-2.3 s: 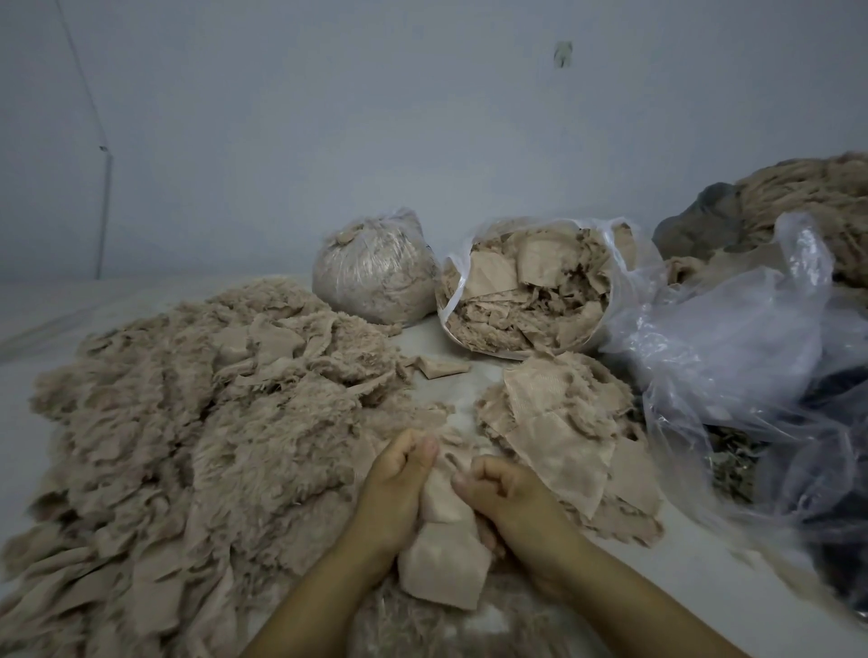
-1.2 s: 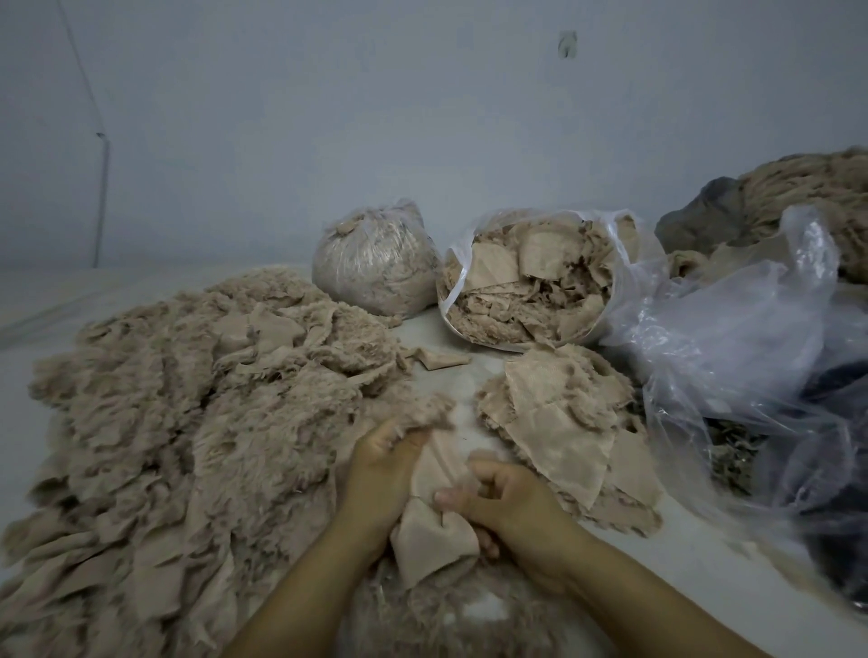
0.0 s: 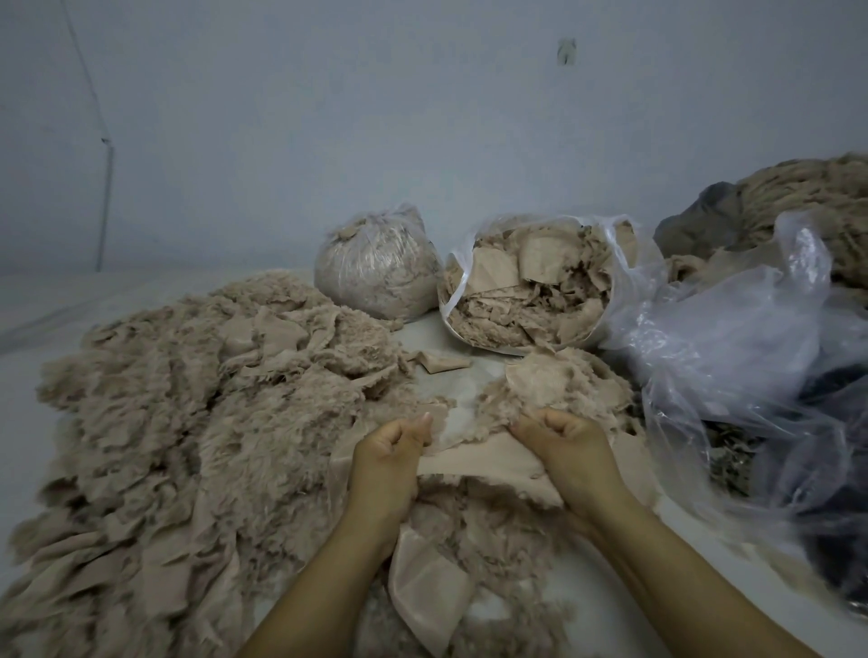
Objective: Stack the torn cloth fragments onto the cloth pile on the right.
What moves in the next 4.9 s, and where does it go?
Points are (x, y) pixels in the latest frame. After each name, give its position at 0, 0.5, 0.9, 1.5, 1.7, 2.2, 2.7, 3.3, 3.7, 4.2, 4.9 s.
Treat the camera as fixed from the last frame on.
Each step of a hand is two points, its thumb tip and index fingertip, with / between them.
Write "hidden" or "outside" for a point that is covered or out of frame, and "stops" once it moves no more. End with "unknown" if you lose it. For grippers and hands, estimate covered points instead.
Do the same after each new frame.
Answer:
beige cloth scrap: (486, 465) (489, 488) (464, 484) (462, 482) (467, 486) (506, 478) (467, 520) (541, 446) (523, 467) (537, 480) (522, 402)
left hand: (425, 412)/(426, 452) (427, 481)/(450, 466) (443, 454)/(445, 455) (437, 437)/(456, 450) (433, 434)/(443, 463) (443, 440)/(466, 495) (437, 452)/(460, 454) (455, 473)/(470, 459) (456, 465)/(481, 467) (503, 417)/(522, 438) (445, 372)/(469, 379)
right hand: (504, 420)/(511, 440) (484, 456)/(489, 454) (472, 455)/(485, 462) (472, 444)/(482, 464) (482, 436)/(491, 461) (493, 421)/(488, 437) (455, 478)/(458, 477) (552, 392)/(556, 401) (526, 399)/(515, 414) (512, 413)/(519, 424) (539, 400)/(535, 399)

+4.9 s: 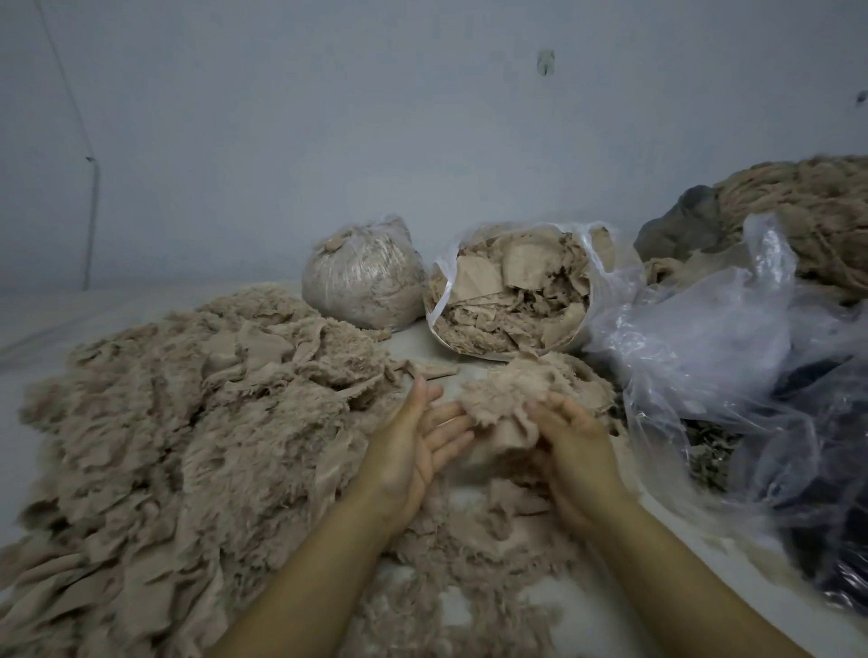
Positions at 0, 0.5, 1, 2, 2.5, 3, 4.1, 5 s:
beige cloth scrap: (502, 407) (530, 415) (518, 407) (525, 402) stops
smooth beige cloth piece: hidden (518, 540) (470, 566) (465, 530) (456, 532) (452, 543) (406, 507) (465, 507)
left hand: (426, 380)/(451, 386) (491, 511)/(507, 500) (457, 529)/(474, 528) (458, 504)/(459, 483) (446, 482)/(452, 500) (455, 481)/(460, 503) (373, 436)/(389, 459) (417, 450)/(424, 481)
right hand: (521, 405)/(516, 404) (524, 440)/(508, 437) (536, 404)/(526, 417) (467, 479)/(472, 492) (482, 466)/(478, 478) (458, 483)/(454, 478) (446, 546)/(450, 534) (492, 451)/(499, 475)

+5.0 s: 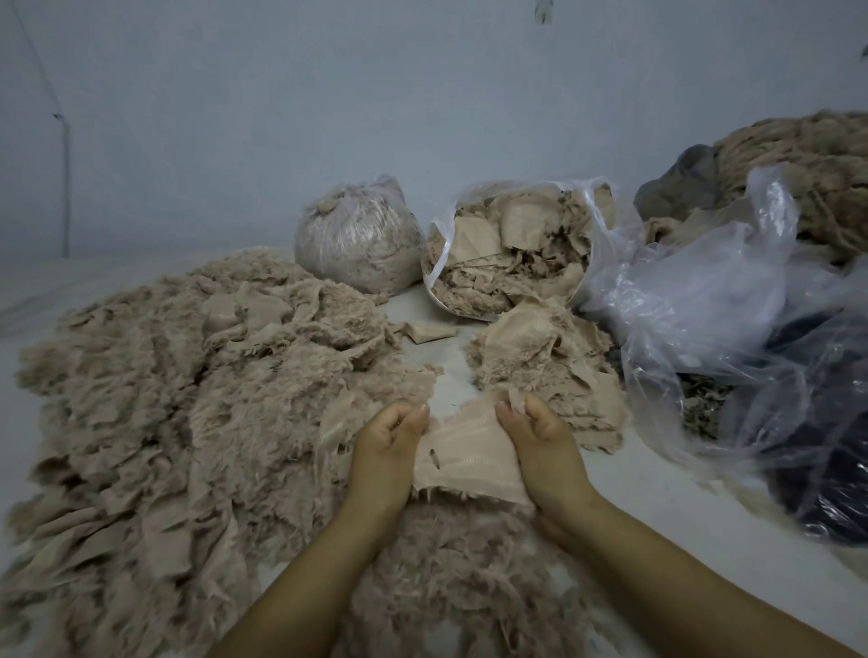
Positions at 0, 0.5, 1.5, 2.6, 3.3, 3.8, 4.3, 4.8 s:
smooth beige cloth piece: (471, 454) (520, 425) (567, 406) (582, 409) stops
frayed beige cloth piece: hidden hidden hidden (423, 461) (419, 421) (420, 438) (444, 437) (433, 453)
left hand: (422, 404)/(430, 432) (436, 412)/(455, 440) (469, 480)/(468, 492) (406, 423)/(405, 428) (404, 433)/(381, 368) (394, 442)/(407, 437) (439, 414)/(422, 378) (419, 398)/(406, 437)
right hand: (495, 403)/(502, 425) (533, 375)/(526, 399) (572, 374)/(594, 363) (459, 433)/(472, 441) (458, 401)/(461, 421) (433, 435)/(433, 434) (465, 408)/(446, 410) (457, 412)/(468, 435)

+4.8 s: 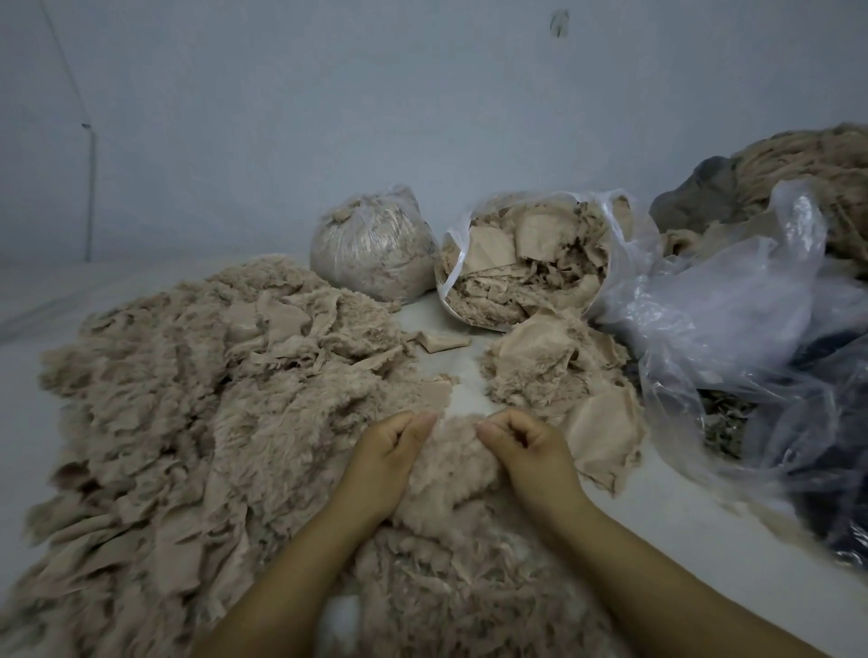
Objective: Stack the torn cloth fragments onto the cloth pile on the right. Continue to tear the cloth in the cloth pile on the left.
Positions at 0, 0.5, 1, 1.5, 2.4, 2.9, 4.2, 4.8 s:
frayed beige cloth piece: (448, 468) (492, 444) (494, 431) (472, 446) (463, 441) (493, 452) (479, 465) (487, 469)
left hand: (435, 411)/(420, 451) (429, 430)/(414, 467) (482, 422)/(471, 402) (442, 418)/(455, 438) (443, 404)/(452, 390) (468, 433)/(452, 393) (408, 403)/(415, 432) (447, 400)/(453, 444)
right hand: (472, 426)/(484, 450) (541, 387)/(526, 389) (500, 405)/(469, 396) (481, 434)/(485, 400) (468, 425)/(459, 434) (478, 420)/(471, 438) (458, 445)/(466, 471) (459, 430)/(470, 460)

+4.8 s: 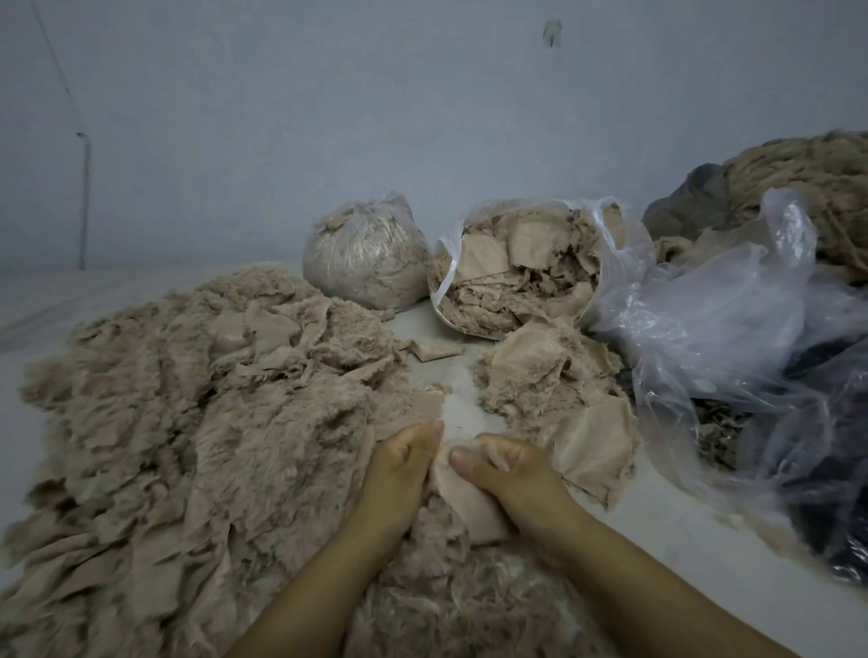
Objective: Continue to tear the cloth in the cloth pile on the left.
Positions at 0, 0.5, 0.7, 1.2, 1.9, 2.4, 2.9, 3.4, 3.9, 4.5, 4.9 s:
frayed beige cloth piece: (468, 499) (487, 468) (495, 472) (501, 463) (581, 446) stops
frayed beige cloth piece: hidden hidden hidden hidden (453, 480) (444, 479) (438, 491) (474, 447) (422, 506) (447, 483) (451, 476)
left hand: (436, 414)/(442, 460) (457, 446)/(459, 466) (454, 440)/(454, 465) (469, 476)/(460, 438) (441, 459)/(434, 423) (420, 435)/(430, 444) (426, 422)/(434, 436) (396, 420)/(405, 450) (400, 429)/(416, 424) (443, 454)/(438, 436) (462, 460)/(467, 464)
right hand: (448, 446)/(460, 476) (494, 414)/(483, 409) (500, 414)/(496, 428) (509, 405)/(499, 422) (473, 439)/(480, 458) (493, 423)/(498, 445) (449, 454)/(462, 472) (521, 401)/(508, 399) (424, 488)/(408, 468) (457, 442)/(459, 461) (460, 457)/(464, 449)

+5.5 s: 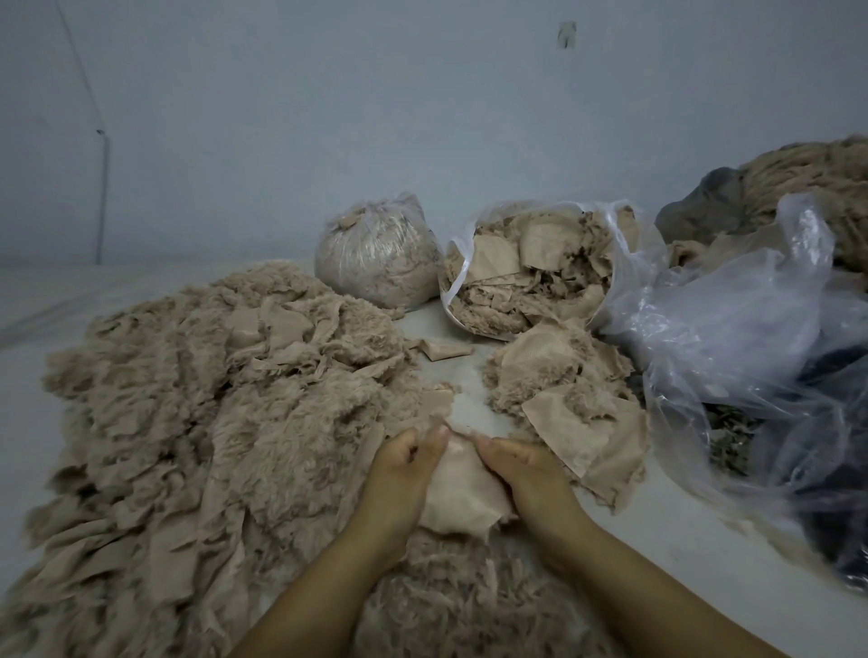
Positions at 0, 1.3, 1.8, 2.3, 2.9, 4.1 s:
frayed beige cloth piece: (461, 488) (464, 505) (460, 506) (483, 465) (551, 416) (577, 430)
small beige cloth scrap: hidden hidden hidden hidden (447, 504) (470, 498)
left hand: (448, 423)/(457, 444) (439, 435)/(443, 457) (439, 420)/(442, 450) (460, 431)/(467, 448) (421, 409)/(427, 444) (459, 471)/(464, 437)
right hand: (475, 433)/(468, 479) (458, 440)/(469, 473) (456, 442)/(471, 477) (513, 400)/(507, 430) (599, 362)/(582, 384) (479, 464)/(494, 482)

